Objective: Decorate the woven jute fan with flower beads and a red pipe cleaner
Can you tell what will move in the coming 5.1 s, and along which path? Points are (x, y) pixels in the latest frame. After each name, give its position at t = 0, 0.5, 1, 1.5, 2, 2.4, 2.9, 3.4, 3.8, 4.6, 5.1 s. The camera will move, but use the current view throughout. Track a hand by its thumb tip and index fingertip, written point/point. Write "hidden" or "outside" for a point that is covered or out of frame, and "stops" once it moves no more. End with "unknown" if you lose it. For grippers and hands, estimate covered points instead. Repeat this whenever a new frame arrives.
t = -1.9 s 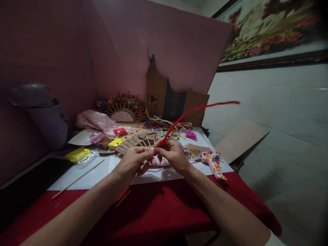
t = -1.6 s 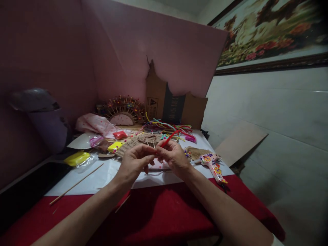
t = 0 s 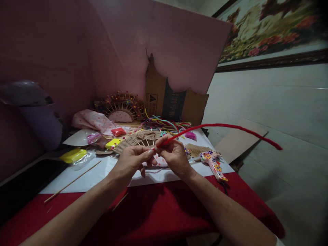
red pipe cleaner: (210, 125) (196, 126) (206, 131) (209, 134) (213, 163) (204, 173) (194, 131) (188, 130) (184, 132) (198, 132) (189, 178)
left hand: (158, 151)/(157, 158) (157, 151)/(156, 158) (159, 151)/(156, 159) (158, 151)/(155, 158) (152, 153)/(149, 161) (154, 154)/(155, 158) (155, 149)/(151, 157) (156, 150)/(155, 158) (157, 151)/(151, 159) (155, 151)/(154, 157) (147, 156)/(149, 161)
right hand: (154, 149)/(158, 147) (154, 148)/(160, 146) (155, 149)/(158, 149) (155, 149)/(158, 149) (156, 155)/(153, 157) (157, 151)/(156, 155) (153, 147)/(156, 147) (154, 146)/(158, 147) (153, 148)/(157, 149) (155, 146)/(158, 147) (152, 154)/(150, 155)

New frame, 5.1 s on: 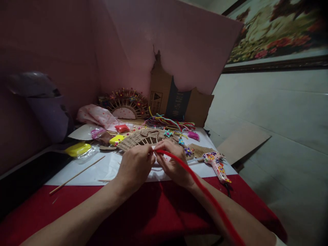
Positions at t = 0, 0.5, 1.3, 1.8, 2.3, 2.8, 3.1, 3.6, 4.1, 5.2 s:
red pipe cleaner: (195, 178) (212, 144) (193, 134) (201, 146) (213, 139) (203, 137) (214, 147) (204, 141) (206, 136) (185, 129)
left hand: (152, 153)/(154, 158) (160, 146)/(158, 153) (160, 145)/(158, 150) (157, 145)/(155, 152) (157, 145)/(157, 151) (160, 145)/(157, 152) (159, 145)/(154, 153) (159, 146)/(159, 148) (161, 149)/(158, 152) (153, 148)/(156, 146)
right hand: (158, 152)/(156, 153) (159, 145)/(160, 146) (160, 143)/(160, 144) (160, 147)/(159, 149) (160, 147)/(159, 150) (160, 147)/(160, 150) (158, 149)/(158, 152) (162, 146)/(161, 149) (160, 147)/(159, 151) (162, 142)/(162, 147)

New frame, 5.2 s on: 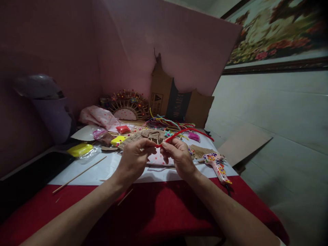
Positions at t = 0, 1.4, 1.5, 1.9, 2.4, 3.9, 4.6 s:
red pipe cleaner: (186, 130) (188, 130) (201, 128) (180, 130) (188, 128) (186, 133) (190, 134)
left hand: (154, 148)/(157, 147) (153, 150)/(155, 155) (151, 151)/(153, 156) (156, 148)/(158, 151) (150, 153)/(153, 157) (157, 151)/(157, 156) (158, 150)/(158, 151)
right hand: (163, 143)/(163, 148) (158, 146)/(160, 152) (156, 149)/(158, 154) (160, 143)/(161, 149) (156, 147)/(158, 153) (161, 143)/(163, 150) (161, 143)/(164, 149)

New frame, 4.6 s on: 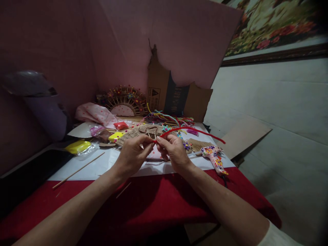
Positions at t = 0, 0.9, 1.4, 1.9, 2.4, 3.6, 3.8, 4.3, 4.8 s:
red pipe cleaner: (186, 128) (186, 127) (191, 138) (189, 130) (193, 141) (188, 135) (186, 134) (189, 133) (188, 129)
left hand: (154, 145)/(154, 145) (154, 143)/(154, 146) (150, 145)/(151, 148) (152, 147)/(152, 152) (149, 150)/(150, 153) (147, 145)/(150, 150) (150, 143)/(154, 145) (153, 140)/(154, 145) (153, 146)/(155, 151)
right hand: (157, 137)/(160, 143) (155, 140)/(158, 145) (152, 142)/(155, 148) (152, 142)/(156, 149) (149, 146)/(153, 153) (153, 142)/(154, 149) (155, 138)/(155, 145) (157, 135)/(155, 145) (154, 139)/(154, 149)

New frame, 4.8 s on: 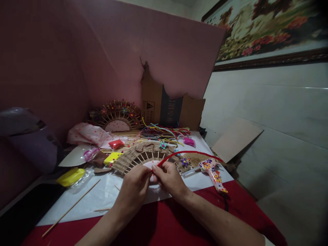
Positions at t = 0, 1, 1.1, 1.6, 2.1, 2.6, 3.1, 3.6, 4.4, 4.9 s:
red pipe cleaner: (186, 152) (188, 153) (185, 149) (173, 140) (151, 167) (150, 167) (159, 210) (166, 211) (190, 209) (153, 209)
left hand: (151, 173)/(153, 177) (156, 169)/(154, 174) (156, 169)/(154, 177) (152, 168)/(149, 180) (153, 168)/(149, 179) (153, 168)/(151, 175) (151, 168)/(153, 171) (151, 168)/(151, 170) (150, 168)/(147, 179) (151, 169)/(147, 180)
right hand: (152, 165)/(153, 175) (153, 163)/(153, 171) (153, 164)/(153, 172) (160, 167)/(151, 162) (157, 168)/(153, 167) (154, 171)/(148, 170) (149, 173)/(152, 161) (151, 171)/(151, 165) (153, 171)/(149, 170) (154, 174)/(149, 176)

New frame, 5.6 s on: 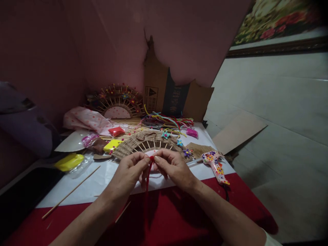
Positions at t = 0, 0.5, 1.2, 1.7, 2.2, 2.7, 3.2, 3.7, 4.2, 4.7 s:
red pipe cleaner: (147, 191) (148, 201) (171, 201) (179, 144) (133, 129) (148, 124) (188, 159) (151, 124) (132, 125) (186, 177)
left hand: (154, 158)/(150, 167) (155, 160)/(151, 169) (156, 158)/(155, 162) (155, 166)/(161, 165) (153, 158)/(151, 161) (156, 162)/(152, 161) (153, 158)/(151, 156) (151, 157)/(149, 158) (156, 160)/(156, 163) (154, 157)/(152, 163)
right hand: (154, 158)/(153, 164) (153, 160)/(154, 161) (154, 157)/(157, 159) (154, 158)/(157, 160) (154, 160)/(157, 162) (156, 155)/(154, 155) (156, 160)/(155, 160) (154, 160)/(150, 157) (155, 156)/(158, 159) (153, 165)/(155, 167)

